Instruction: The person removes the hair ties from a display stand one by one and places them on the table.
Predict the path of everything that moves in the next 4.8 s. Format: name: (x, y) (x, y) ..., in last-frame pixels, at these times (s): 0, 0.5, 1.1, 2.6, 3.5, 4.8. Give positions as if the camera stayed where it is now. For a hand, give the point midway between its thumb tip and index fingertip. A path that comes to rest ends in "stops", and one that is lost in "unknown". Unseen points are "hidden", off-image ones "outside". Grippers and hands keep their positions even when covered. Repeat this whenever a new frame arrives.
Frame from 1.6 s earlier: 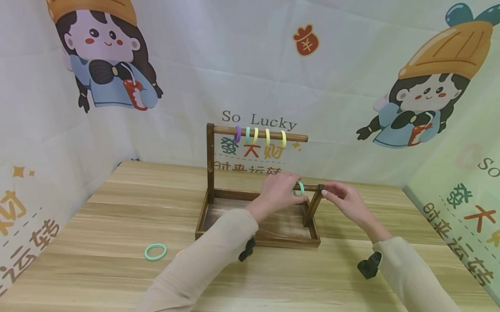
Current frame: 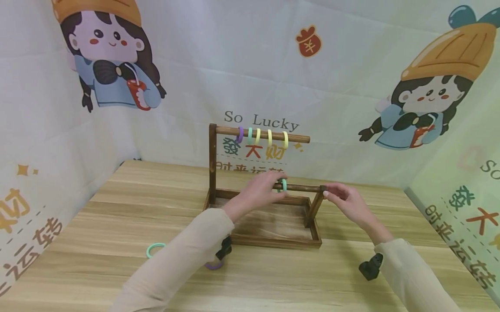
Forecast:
mint green hair tie: (284, 185) (274, 184) (259, 186) (253, 245) (250, 261) (254, 262)
left hand: (279, 183) (271, 182) (258, 185) (252, 239) (245, 251) (242, 256)

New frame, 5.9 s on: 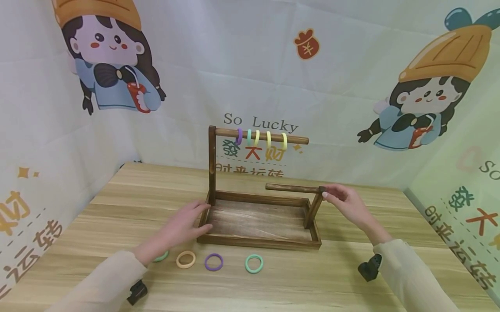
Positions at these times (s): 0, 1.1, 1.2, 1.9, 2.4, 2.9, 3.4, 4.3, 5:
yellow hair tie: (284, 141) (284, 141) (284, 141) (284, 141) (285, 141) (285, 141) (286, 140) (299, 140) (319, 142)
right hand: (311, 188) (309, 147) (304, 141) (276, 140) (273, 141) (273, 142) (275, 142) (285, 142) (304, 144)

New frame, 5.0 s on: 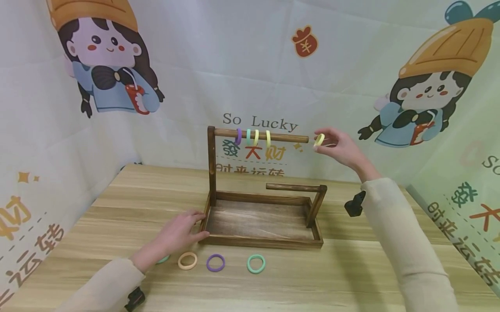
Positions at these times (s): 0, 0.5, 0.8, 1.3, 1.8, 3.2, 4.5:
yellow hair tie: (319, 140) (334, 147) (338, 155) (331, 180) (317, 210) (286, 262) (285, 265)
right hand: (304, 142) (317, 146) (322, 154) (316, 177) (302, 206) (274, 255) (292, 202)

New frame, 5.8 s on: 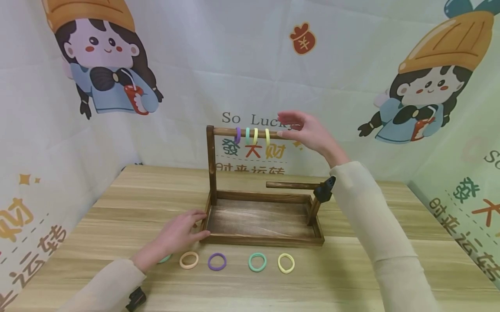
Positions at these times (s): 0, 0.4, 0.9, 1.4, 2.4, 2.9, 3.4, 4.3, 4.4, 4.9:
yellow hair tie: (267, 136) (267, 136) (267, 136) (267, 135) (288, 135) (291, 136) (299, 137) stops
right hand: (270, 126) (261, 132) (258, 138) (257, 139) (276, 134) (275, 140) (280, 140) (286, 135) stops

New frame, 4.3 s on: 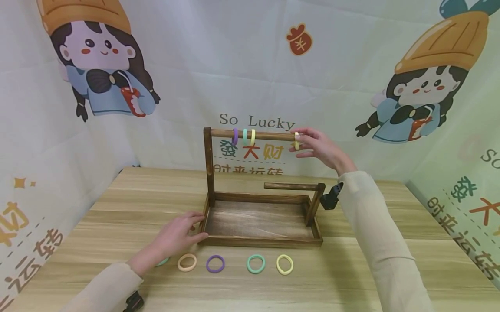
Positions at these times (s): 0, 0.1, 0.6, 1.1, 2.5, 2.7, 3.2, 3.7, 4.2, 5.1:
yellow hair tie: (297, 140) (297, 140) (299, 140) (313, 135) (341, 172) (343, 178) (341, 207) (332, 230) (317, 254) (313, 261)
right hand: (284, 136) (284, 137) (285, 137) (301, 131) (326, 164) (327, 173) (325, 200) (318, 224) (304, 246) (298, 254)

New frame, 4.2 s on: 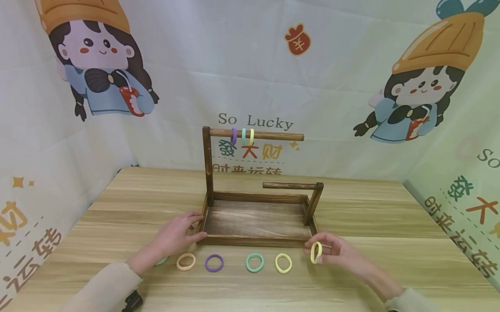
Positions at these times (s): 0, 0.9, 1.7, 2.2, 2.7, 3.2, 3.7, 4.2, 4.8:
yellow hair tie: (316, 252) (311, 259) (312, 263) stops
right hand: (302, 245) (297, 253) (302, 252) (300, 228) (298, 204) (296, 180) (296, 154) (283, 131) (260, 130)

